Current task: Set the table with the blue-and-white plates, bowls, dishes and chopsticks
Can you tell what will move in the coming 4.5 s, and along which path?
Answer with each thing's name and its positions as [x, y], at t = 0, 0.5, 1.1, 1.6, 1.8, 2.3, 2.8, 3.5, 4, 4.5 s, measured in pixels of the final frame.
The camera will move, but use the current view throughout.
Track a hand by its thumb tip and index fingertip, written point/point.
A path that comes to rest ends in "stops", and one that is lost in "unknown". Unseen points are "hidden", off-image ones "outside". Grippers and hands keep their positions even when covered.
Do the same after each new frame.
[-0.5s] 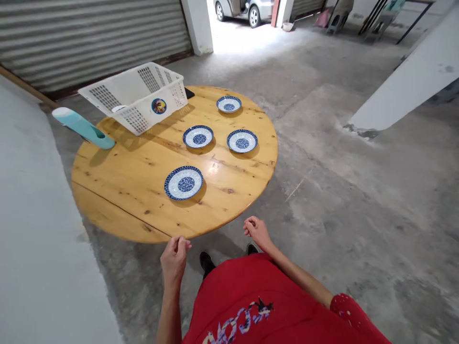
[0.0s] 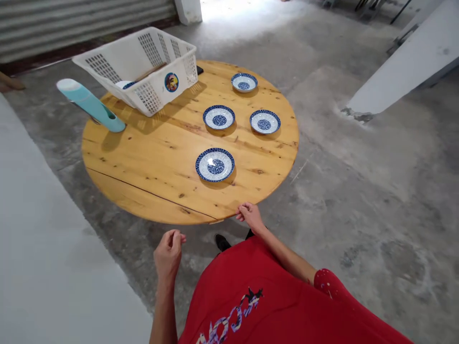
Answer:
blue-and-white plate: [219, 118] [219, 118] [219, 118] [219, 118] [219, 118] [219, 118] [219, 118] [218, 119] [200, 133] [149, 152]
left hand: [179, 233]/[181, 234] [197, 180]/[198, 180] [202, 172]/[200, 179] [207, 174]/[208, 179] [208, 174]/[208, 180] [208, 174]/[209, 180] [208, 175]/[207, 182] [188, 166]/[192, 171] [177, 162]/[181, 166] [136, 162]/[139, 169]
right hand: [240, 207]/[239, 209] [236, 183]/[237, 185] [229, 174]/[230, 177] [234, 175]/[234, 178] [235, 175]/[235, 178] [235, 174]/[235, 179] [235, 174]/[235, 180] [229, 126]/[228, 127] [210, 137]/[212, 138] [165, 153]/[166, 154]

